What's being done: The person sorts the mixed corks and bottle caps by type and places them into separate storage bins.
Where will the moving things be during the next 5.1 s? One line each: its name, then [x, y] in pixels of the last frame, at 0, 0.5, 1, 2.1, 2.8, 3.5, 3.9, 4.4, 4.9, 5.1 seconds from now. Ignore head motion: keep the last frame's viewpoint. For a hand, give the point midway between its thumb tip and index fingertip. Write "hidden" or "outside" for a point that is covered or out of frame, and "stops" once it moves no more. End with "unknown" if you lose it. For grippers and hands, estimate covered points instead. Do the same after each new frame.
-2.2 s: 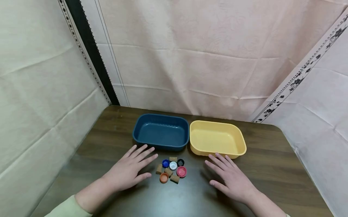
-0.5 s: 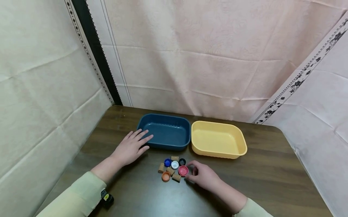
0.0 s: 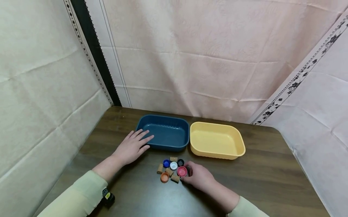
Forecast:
red bottle cap: [182, 172] [182, 172] [183, 172] [184, 158] [175, 135] [165, 126] [161, 128] stops
right hand: [181, 173] [181, 174] [182, 173] [182, 160] [174, 136] [164, 127] [160, 129] stops

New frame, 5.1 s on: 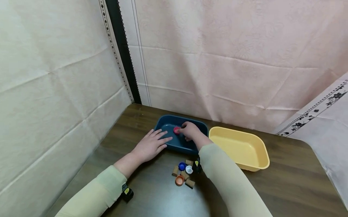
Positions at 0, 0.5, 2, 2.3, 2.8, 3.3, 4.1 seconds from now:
right hand: [178, 128] [185, 123] [199, 166] [194, 175] [187, 183] stops

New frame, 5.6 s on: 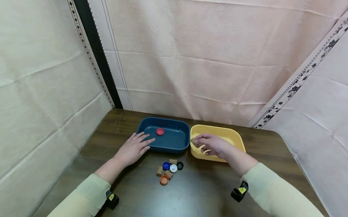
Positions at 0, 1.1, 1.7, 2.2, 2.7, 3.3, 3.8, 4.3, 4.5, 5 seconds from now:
brown cork: [195, 142] [204, 136] stops
right hand: [192, 141] [202, 137] [203, 139] [204, 138] [206, 136] [200, 135] [198, 155] [193, 162] [189, 165] [183, 166]

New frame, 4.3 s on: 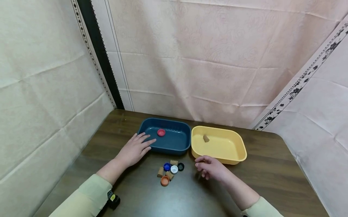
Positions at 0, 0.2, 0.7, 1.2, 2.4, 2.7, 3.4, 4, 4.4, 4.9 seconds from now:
black bottle cap: [181, 167] [181, 167] [181, 167] [181, 167] [182, 164] [182, 161] [179, 143] [171, 131] stops
right hand: [194, 163] [190, 166] [183, 167] [179, 167] [180, 164] [179, 161] [177, 144] [170, 132] stops

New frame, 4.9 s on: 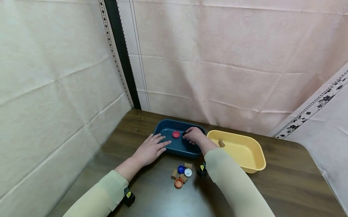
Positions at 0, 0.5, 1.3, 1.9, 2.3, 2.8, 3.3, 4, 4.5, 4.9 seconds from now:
right hand: [183, 135] [183, 136] [183, 136] [184, 133] [184, 143] [191, 166] [190, 167] [186, 165] stops

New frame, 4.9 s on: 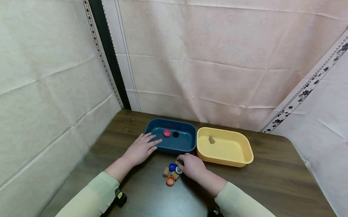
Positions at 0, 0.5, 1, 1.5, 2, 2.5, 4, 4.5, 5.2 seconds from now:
brown cork: [179, 163] [181, 162] [186, 161] [195, 156] [214, 142] [217, 139] [219, 141] [219, 141] hidden
right hand: [175, 163] [177, 162] [182, 160] [192, 154] [211, 141] [215, 138] [218, 141] [220, 138] [214, 143]

